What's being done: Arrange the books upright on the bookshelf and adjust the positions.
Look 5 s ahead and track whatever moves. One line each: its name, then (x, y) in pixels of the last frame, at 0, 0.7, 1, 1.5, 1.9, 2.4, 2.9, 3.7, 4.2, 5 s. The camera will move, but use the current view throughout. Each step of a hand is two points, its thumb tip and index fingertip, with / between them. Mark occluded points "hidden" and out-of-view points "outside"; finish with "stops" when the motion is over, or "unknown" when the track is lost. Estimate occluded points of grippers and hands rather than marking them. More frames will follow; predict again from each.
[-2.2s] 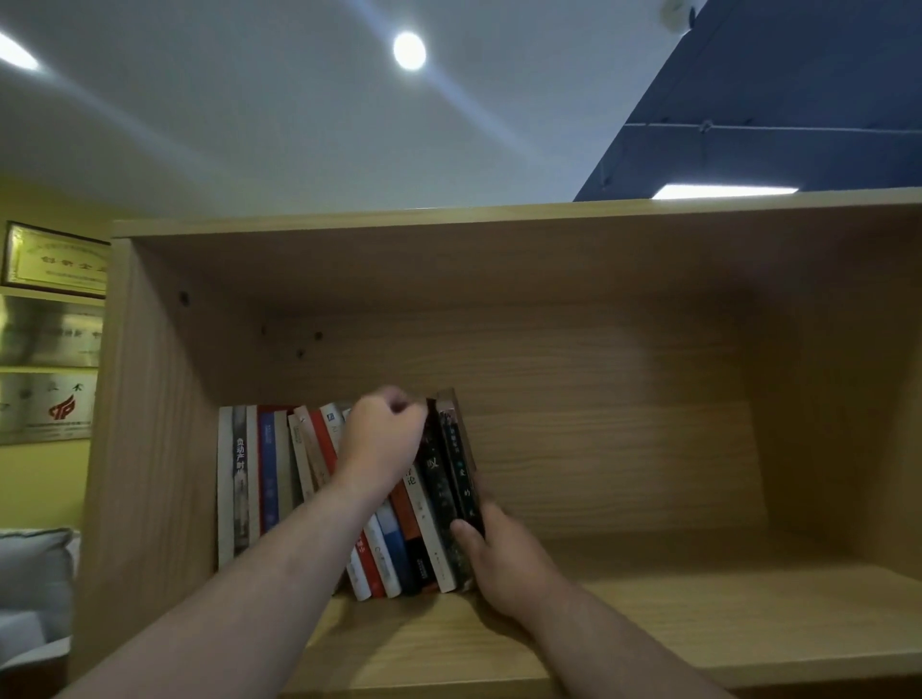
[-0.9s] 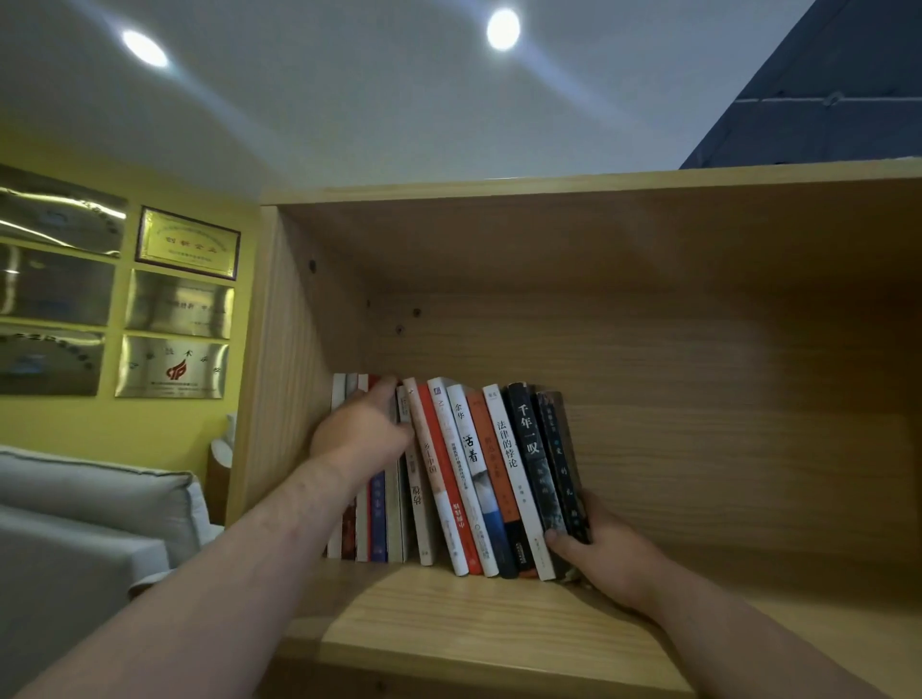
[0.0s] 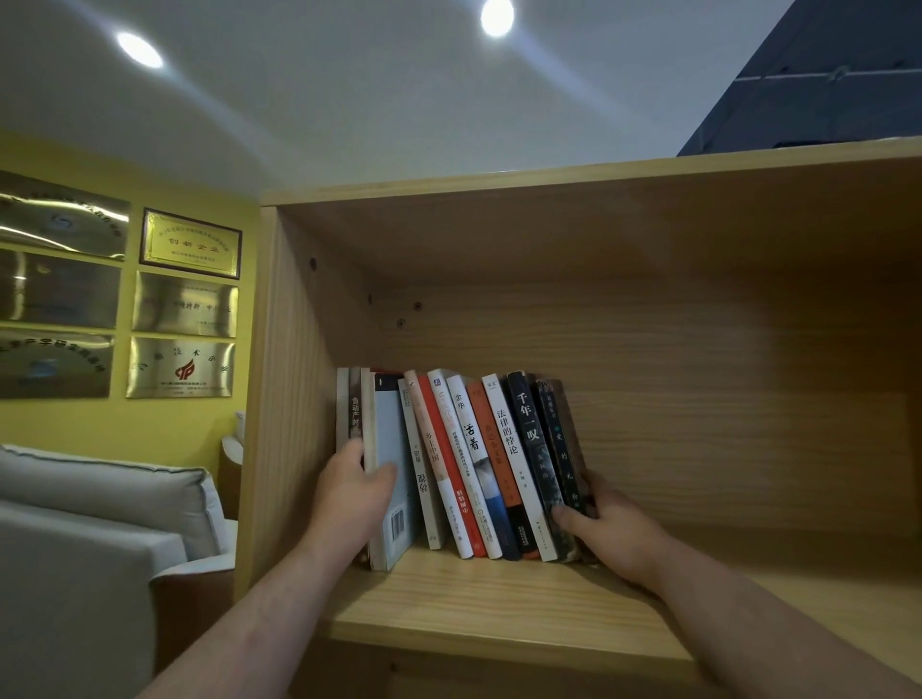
light blue book with dark top band: (389, 473) (480, 460) (564, 440) (655, 419) (573, 463) (551, 467) (548, 468) (544, 468) stops
red paperback book: (367, 450) (367, 450) (367, 450) (367, 450) (367, 450) (367, 450) (367, 450) (370, 462) (359, 469) (543, 471)
row of assorted books: (486, 467) (486, 467) (486, 467) (486, 467) (485, 465) (472, 462) (469, 462) (466, 462) (457, 460) (457, 460)
left hand: (395, 458)/(388, 440) (423, 436)/(439, 431) (507, 418)/(520, 419) (455, 470)/(433, 458) (470, 460)/(436, 420) (448, 443)/(392, 410) (444, 475)/(358, 425) (377, 397)/(369, 358) (366, 449)/(365, 432) (493, 435)/(506, 433)
right hand: (551, 500)/(556, 466) (586, 445)/(574, 465) (592, 473)/(598, 453) (653, 458)/(666, 441) (553, 498)/(550, 470) (510, 508)/(535, 446) (520, 491)/(531, 450) (534, 482)/(542, 449) (534, 496)/(542, 449) (558, 457)/(558, 447)

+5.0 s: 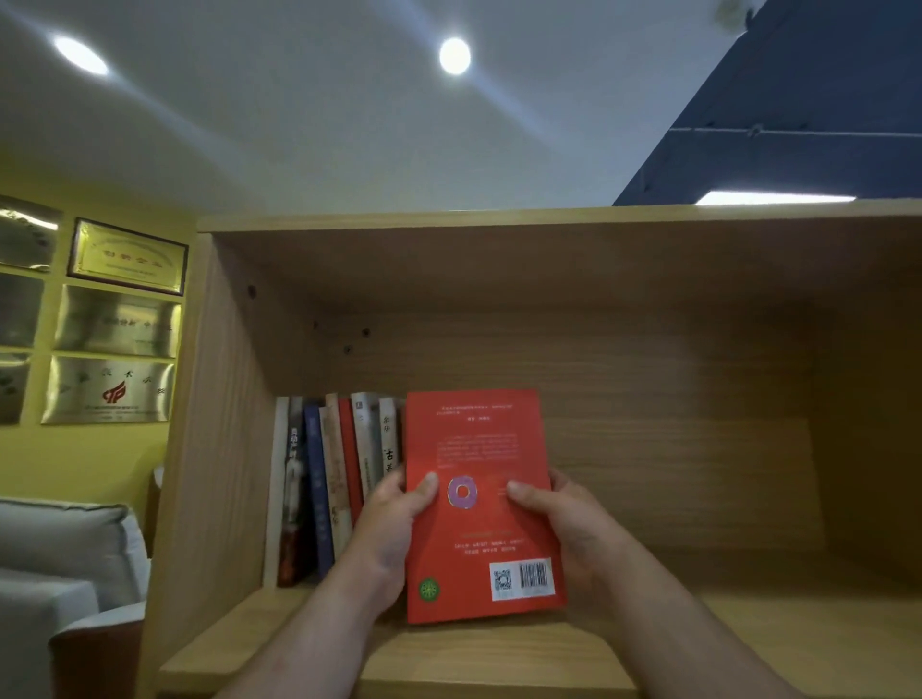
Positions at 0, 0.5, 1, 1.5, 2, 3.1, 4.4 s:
red paperback book: (480, 503) (577, 469) (494, 497) (483, 494) (484, 493) (488, 495) (405, 494)
white book with gray leaf pattern: (275, 490) (275, 490) (275, 490) (275, 490) hidden (229, 533) (495, 457)
left hand: (434, 466)/(448, 464) (426, 493)/(390, 435) (439, 504)/(378, 432) (448, 536)/(381, 436) (336, 443)/(312, 392) (236, 407)/(255, 381) (413, 406)/(443, 421)
right hand: (498, 487)/(499, 476) (592, 457)/(600, 446) (464, 506)/(486, 467) (486, 538)/(483, 483) (469, 543)/(486, 469) (471, 544)/(489, 471) (522, 469)/(527, 453)

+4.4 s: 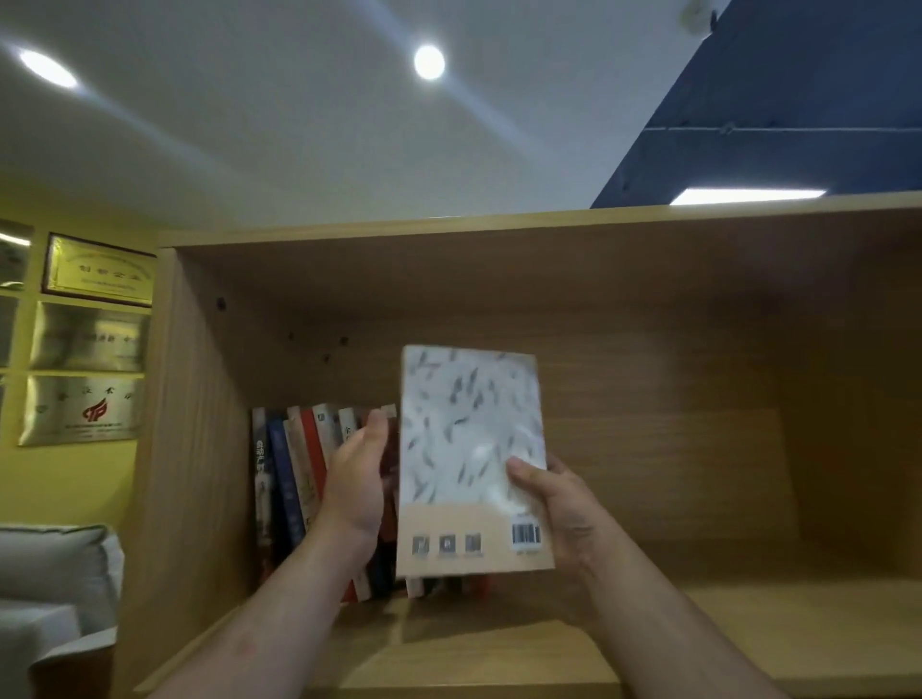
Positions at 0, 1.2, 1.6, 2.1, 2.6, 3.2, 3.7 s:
white book with gray leaf pattern: (473, 461) (483, 497) (467, 496) (459, 498) (458, 497) (445, 498) (448, 498)
row of assorted books: (326, 483) (353, 503) stops
left hand: (387, 414)/(418, 428) (378, 498)/(261, 463) (369, 498)/(280, 445) (370, 499)/(278, 441) (390, 522)/(323, 432) (376, 540)/(346, 440) (353, 563)/(339, 505)
right hand: (499, 472)/(505, 455) (462, 496)/(478, 465) (444, 524)/(464, 469) (428, 538)/(447, 485) (421, 564)/(433, 494) (423, 523)/(444, 437) (434, 501)/(450, 452)

